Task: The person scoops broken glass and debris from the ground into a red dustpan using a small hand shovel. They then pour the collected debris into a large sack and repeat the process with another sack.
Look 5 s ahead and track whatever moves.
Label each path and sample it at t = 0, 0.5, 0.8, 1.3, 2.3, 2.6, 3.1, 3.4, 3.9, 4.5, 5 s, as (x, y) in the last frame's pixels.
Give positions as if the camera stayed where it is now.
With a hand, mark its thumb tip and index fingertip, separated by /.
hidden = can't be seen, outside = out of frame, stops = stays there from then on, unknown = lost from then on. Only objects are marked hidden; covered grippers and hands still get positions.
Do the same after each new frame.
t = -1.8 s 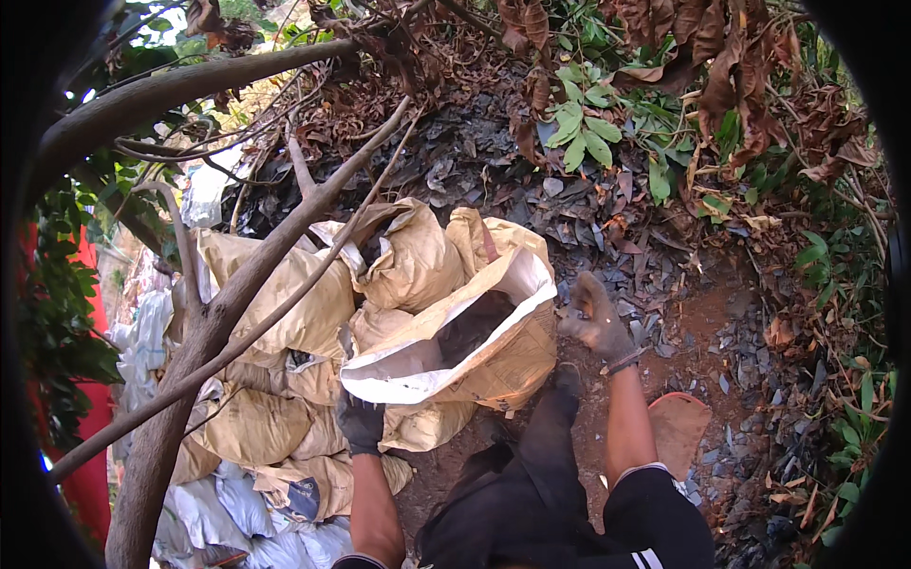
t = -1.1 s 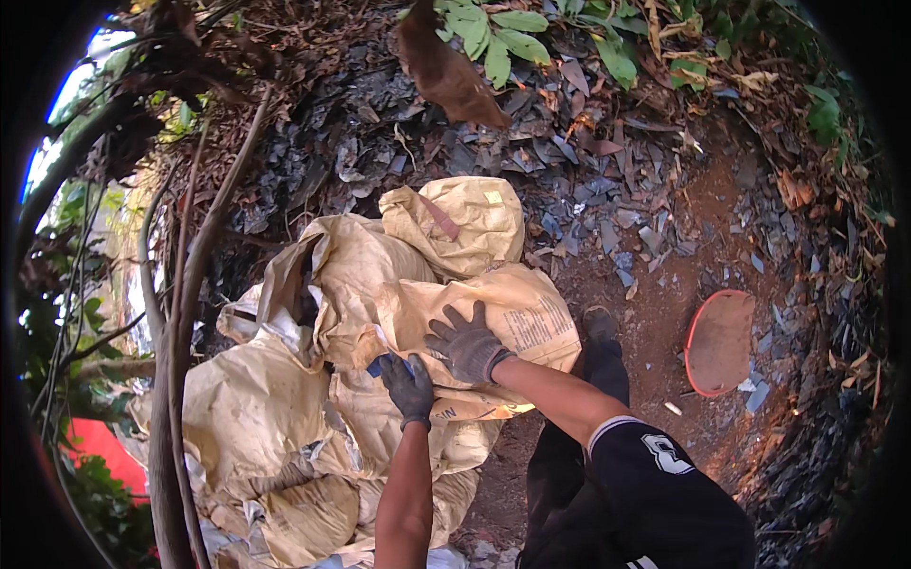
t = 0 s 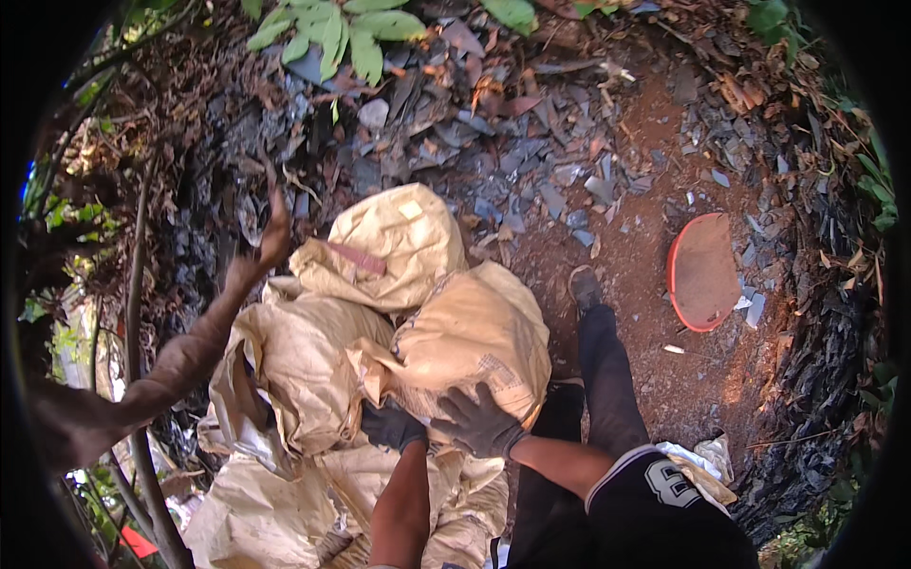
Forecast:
tan sack with white lining: hidden hidden hidden hidden (630, 510) (630, 510) (630, 510) (630, 510) (633, 514) outside outside
left hand: (388, 397)/(362, 398) (416, 374)/(380, 357) (415, 366)/(378, 347) (509, 507)/(488, 501) (641, 516)/(645, 510) (641, 514)/(647, 501) (636, 537)/(647, 525) (649, 523)/(669, 515) (647, 521)/(657, 513) outside (615, 568)/(621, 552)
right hand: (458, 441)/(437, 418) (459, 432)/(438, 409) (456, 430)/(435, 405) (643, 382)/(644, 371) (691, 376)/(694, 369) (611, 441)/(612, 432) (495, 535)/(494, 527) (504, 537)/(500, 528) (495, 553)/(491, 546) outside outside

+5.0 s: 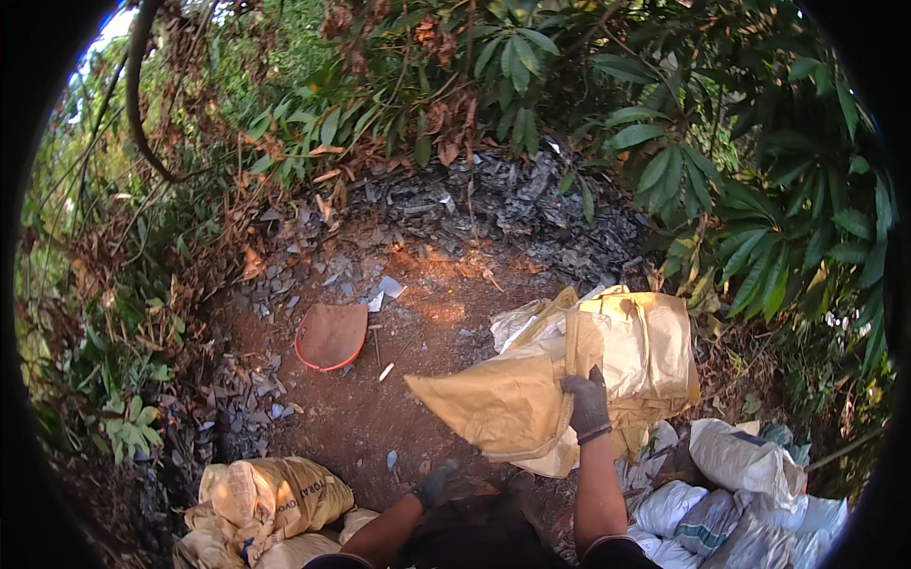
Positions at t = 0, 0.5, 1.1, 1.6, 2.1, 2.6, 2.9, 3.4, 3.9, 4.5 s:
tan sack with white lining: (512, 401) (514, 436) (488, 394) (500, 412) (522, 409) (507, 403) (510, 383) (431, 351) (433, 320) (429, 345)
left hand: (468, 467)/(474, 456) (420, 412)/(440, 415) (462, 430)/(456, 418) (468, 407)/(438, 388) (507, 374)/(494, 386) (488, 383)/(477, 387) (508, 365)/(497, 374) (385, 348)/(365, 329) (418, 390)/(420, 365) (430, 357)/(431, 355)
right hand: (569, 384)/(576, 367) (624, 396)/(621, 375) (512, 378)/(509, 381) (530, 367)/(525, 371) (532, 376)/(537, 339) (488, 328)/(498, 331) (492, 278)/(500, 277) (436, 249)/(460, 261) (463, 220)/(481, 224) (437, 334)/(446, 335)

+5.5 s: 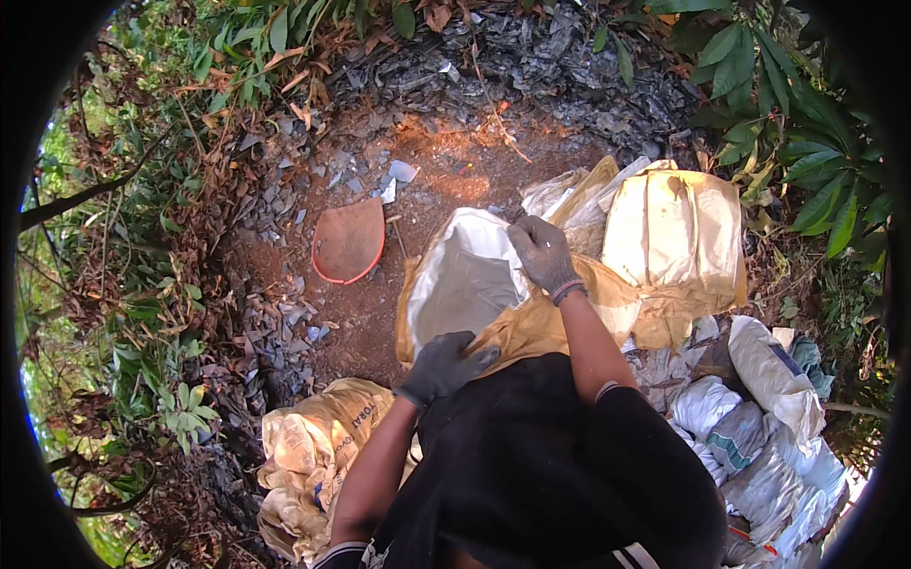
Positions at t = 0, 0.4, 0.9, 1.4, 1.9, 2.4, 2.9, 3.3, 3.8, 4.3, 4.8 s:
tan sack with white lining: (473, 292) (465, 302) (369, 265) (352, 312) (423, 350) (445, 334) (445, 335) (458, 340) (451, 311) (414, 271) (435, 309)
left hand: (494, 349)/(481, 342) (392, 265)/(367, 246) (344, 256)/(337, 244) (309, 340)/(293, 332) (363, 427)/(360, 425) (371, 400)/(373, 377) (396, 382)/(391, 377) (386, 399)/(398, 390) (447, 321)/(433, 303) (404, 277)/(408, 272) (359, 358)/(366, 351)
right hand: (514, 234)/(520, 241) (518, 280)/(524, 250) (537, 283)/(547, 273) (436, 295)/(444, 289) (462, 312)/(454, 306) (523, 234)/(503, 234) (497, 275)/(498, 266) (507, 252)/(498, 256) (408, 241)/(403, 233) (426, 271)/(427, 262) (492, 227)/(477, 209)

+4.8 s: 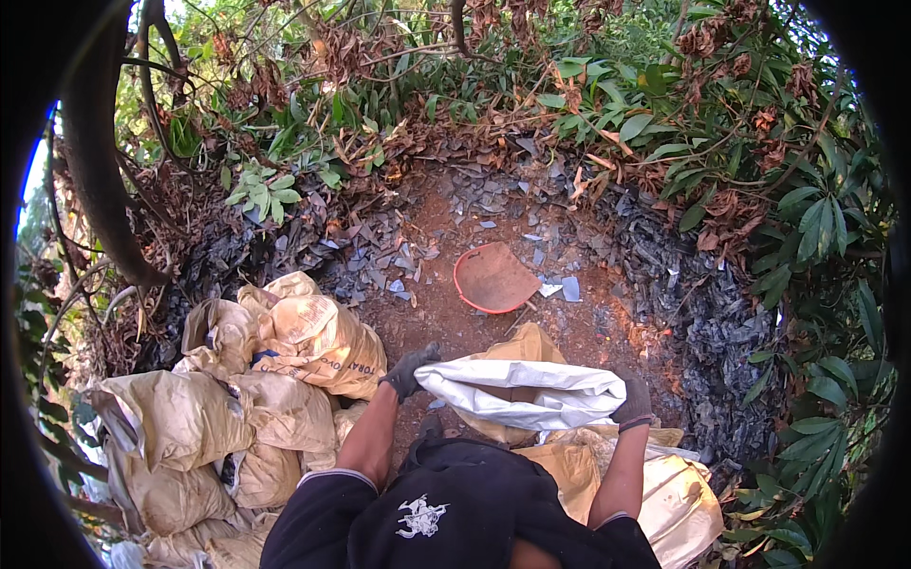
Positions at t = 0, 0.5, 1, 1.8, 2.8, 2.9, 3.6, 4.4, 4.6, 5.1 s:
tan sack with white lining: (520, 390) (530, 383) (496, 399) (518, 357) (550, 371) (550, 370) (569, 375) (574, 386) (574, 392) (540, 414)
left hand: (438, 349)/(442, 352) (492, 348)/(486, 337) (421, 372)/(430, 373) (505, 350)/(505, 334) (457, 342)/(461, 325) (459, 348)/(463, 329) (498, 332)/(491, 308) (526, 336)/(527, 320) (527, 347)/(528, 328) (508, 394)/(515, 395)
right hand: (605, 393)/(611, 374) (588, 340)/(597, 319) (587, 403)/(593, 392) (534, 382)/(564, 364) (635, 403)/(647, 396) (639, 398)/(650, 393) (642, 413)/(659, 409) (638, 423)/(650, 407) (642, 422)/(649, 406) (568, 440)/(583, 425)

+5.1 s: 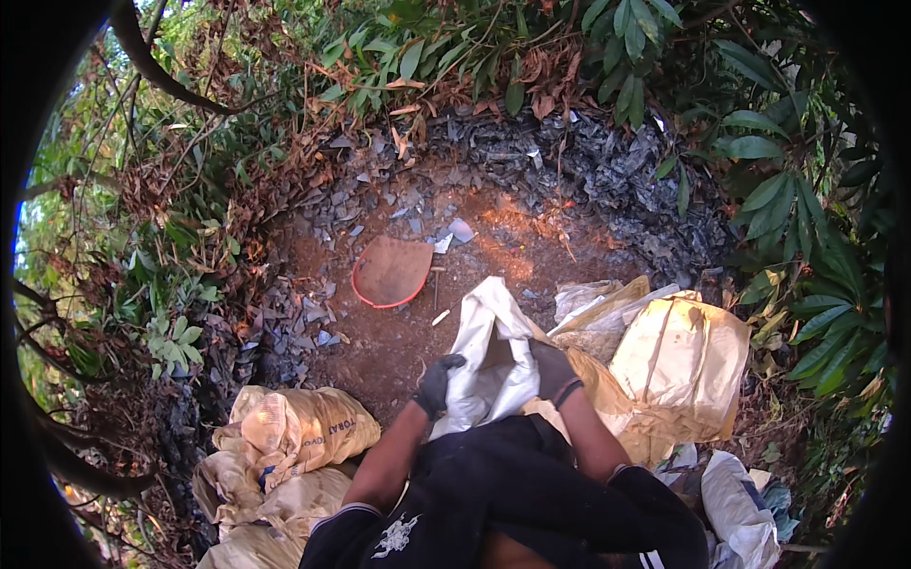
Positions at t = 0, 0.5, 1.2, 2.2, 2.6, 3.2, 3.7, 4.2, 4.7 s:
tan sack with white lining: (490, 360) (499, 347) (490, 333) (498, 350) (473, 344) (390, 331) (441, 333) (493, 327) (486, 335)
left hand: (450, 364)/(457, 360) (458, 384)/(448, 341) (394, 341)/(381, 323) (446, 343)/(436, 313) (432, 320)/(426, 307) (355, 318)/(349, 311) (383, 348)/(370, 327) (442, 290)/(442, 278) (442, 299)/(435, 264)
right hand: (532, 363)/(536, 342) (552, 297)/(547, 293) (588, 312)/(595, 302) (567, 331)/(567, 316) (521, 337)/(530, 338) (430, 347)/(433, 323) (500, 292)/(503, 271) (540, 301)/(556, 273) (547, 284)/(549, 274)

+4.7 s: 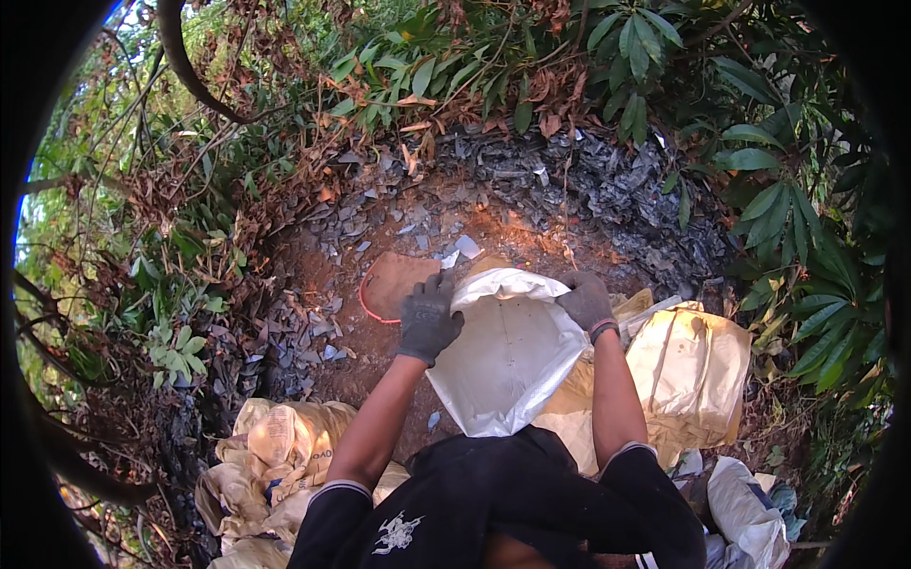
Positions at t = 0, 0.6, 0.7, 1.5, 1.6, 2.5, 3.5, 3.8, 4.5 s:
tan sack with white lining: (503, 346) (445, 336) (437, 331) (456, 351) (463, 367) (523, 276) stops
red dustpan: (396, 286) (396, 286) (396, 286) (396, 286) (396, 286) (396, 286) (396, 286) (392, 288) (370, 348)
left hand: (459, 311)/(453, 277) (416, 278)/(407, 269) (402, 280)/(391, 274) (406, 344)/(378, 310) (415, 357)/(384, 333) (406, 469)/(399, 476) (418, 399)/(418, 395) (407, 380)/(402, 384) (406, 405)/(400, 414)
right hand: (560, 296)/(560, 287) (501, 341)/(522, 307) (498, 343)/(511, 314) (523, 305)/(515, 294) (527, 326)/(522, 314) (506, 323)/(522, 310) (433, 321)/(434, 333) (427, 318)/(424, 328) (422, 339)/(423, 335)

